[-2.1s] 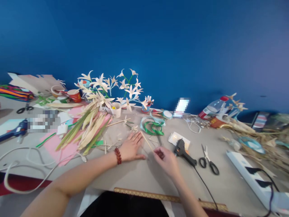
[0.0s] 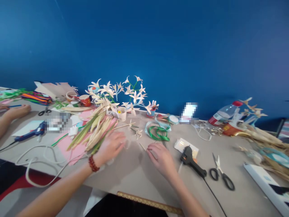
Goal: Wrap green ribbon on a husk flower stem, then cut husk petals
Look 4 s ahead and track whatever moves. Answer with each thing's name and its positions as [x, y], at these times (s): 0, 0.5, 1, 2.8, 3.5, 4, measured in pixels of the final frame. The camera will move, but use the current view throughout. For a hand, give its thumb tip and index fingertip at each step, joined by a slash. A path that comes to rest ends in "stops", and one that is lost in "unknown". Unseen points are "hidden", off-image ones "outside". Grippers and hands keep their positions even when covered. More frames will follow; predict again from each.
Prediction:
bundle of pale corn husks: [99, 132] [102, 130] [72, 133] [99, 124] [104, 133] [104, 133]
single pale corn husk leaf: hidden hidden hidden [153, 157] [146, 160] [143, 142]
small pile of husk scraps: [111, 158] [103, 152] stops
left hand: [123, 143]/[126, 139] [103, 134]/[99, 130] [76, 139]/[85, 132] [101, 134]/[95, 127] [143, 152]/[141, 158] [145, 145]/[143, 147]
right hand: [148, 151]/[146, 151] [146, 154]/[144, 157] [143, 158]/[140, 160] [153, 166]/[150, 168] [148, 156]/[149, 165] [144, 145]/[145, 150]

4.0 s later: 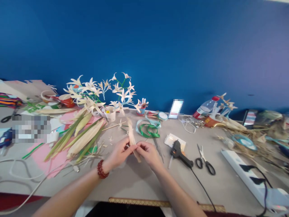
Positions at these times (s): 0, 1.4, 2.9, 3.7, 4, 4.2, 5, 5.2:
black-handled scissors: [203, 159] [203, 159] [203, 159] [203, 159] [203, 159] [203, 159] [194, 158] [151, 170]
single pale corn husk leaf: [133, 142] [134, 145] [96, 137] [91, 146] stops
narrow corn husk strip: hidden hidden [175, 129] [127, 192] [122, 178] [125, 174] [109, 177] [111, 184]
left hand: [135, 145]/[134, 146] [136, 149]/[137, 151] [94, 143]/[90, 144] [136, 164]/[141, 169] [143, 167]/[141, 166] [141, 162]/[141, 160] [137, 150]/[136, 150] [141, 153]/[140, 153]
right hand: [135, 145]/[136, 150] [136, 151]/[138, 152] [166, 142]/[168, 141] [143, 178]/[145, 177] [168, 157]/[168, 152] [200, 159]/[208, 165] [196, 168]/[193, 163] [152, 176]/[152, 177]

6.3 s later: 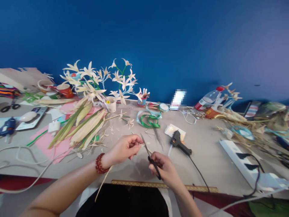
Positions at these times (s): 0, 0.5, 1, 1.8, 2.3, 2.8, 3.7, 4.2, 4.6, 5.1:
thin wooden stick: [149, 149] [149, 149] [149, 149] [149, 149] [149, 149] [146, 147] [139, 142] [139, 143] [149, 142] [139, 146]
black-handled scissors: [150, 157] [183, 154] [205, 152] stops
narrow corn husk strip: [111, 169] [137, 143] [140, 150] [139, 145] [154, 141] [147, 133] [154, 142] [140, 148] [149, 148] [140, 152]
left hand: [141, 146]/[142, 146] [138, 145]/[139, 144] [139, 151]/[143, 149] [142, 151]/[141, 158] [140, 153]/[138, 158] [135, 139]/[134, 144] [139, 146]/[138, 151] [138, 148]/[137, 151] [136, 149]/[135, 152] [136, 151]/[136, 155]

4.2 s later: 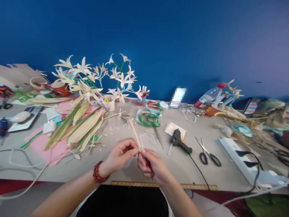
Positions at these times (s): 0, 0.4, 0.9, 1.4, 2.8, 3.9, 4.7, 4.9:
thin wooden stick: [139, 144] [150, 143] [139, 147] [137, 149] [135, 130] [141, 133] [143, 134] [137, 132]
narrow corn husk strip: [140, 148] [150, 148] [140, 153] [143, 153] [139, 133] stops
left hand: [138, 149]/[137, 152] [136, 149]/[135, 153] [137, 152]/[136, 156] [138, 154]/[137, 158] [135, 134]/[135, 137] stops
right hand: [142, 148]/[144, 162] [151, 147]/[152, 164] [144, 151]/[147, 166] [139, 154]/[144, 169] [136, 135]/[137, 144] [142, 131]/[146, 143] [144, 132]/[149, 144] [140, 133]/[141, 144]

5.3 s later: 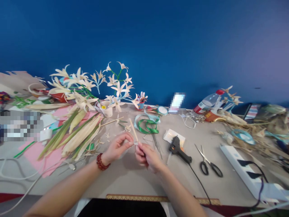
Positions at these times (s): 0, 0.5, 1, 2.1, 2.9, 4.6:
thin wooden stick: [137, 139] [151, 141] [134, 142] [145, 150] [135, 152] [135, 152]
narrow corn husk strip: [135, 143] [141, 142] [138, 142] [131, 135] [136, 144] [127, 130]
left hand: [132, 143]/[132, 145] [131, 141]/[130, 143] [133, 143]/[133, 144] [126, 137]/[126, 139] [132, 143]/[133, 144] [123, 134]/[121, 134]
right hand: [139, 141]/[142, 154] [150, 138]/[153, 152] [135, 143]/[137, 155] [150, 151]/[150, 156] [140, 145]/[141, 149] unknown

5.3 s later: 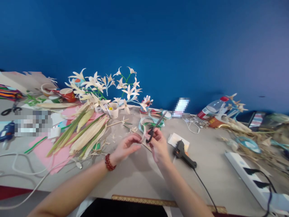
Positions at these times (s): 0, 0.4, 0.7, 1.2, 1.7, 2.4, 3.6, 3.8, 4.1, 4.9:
black-handled scissors: [154, 128] [151, 132] [148, 150] [143, 156] [143, 156] [142, 155] [145, 156] stops
narrow corn husk strip: [144, 136] [143, 139] [138, 135] [136, 135] [136, 136] [135, 136] [138, 137] [139, 137] [141, 140] [142, 142]
left hand: [139, 145]/[140, 142] [140, 140]/[140, 142] [137, 139]/[137, 138] [137, 140]/[136, 137] [138, 141]/[137, 140] [137, 141]/[136, 139] [138, 141]/[138, 135] [138, 142]/[138, 131] [140, 144]/[140, 135] [141, 146]/[141, 138]
right hand: [145, 134]/[151, 133] [145, 137]/[149, 136] [146, 155]/[147, 154] [143, 163]/[143, 162] [143, 163]/[143, 163] [141, 161]/[144, 163] [146, 163]/[147, 164] stops

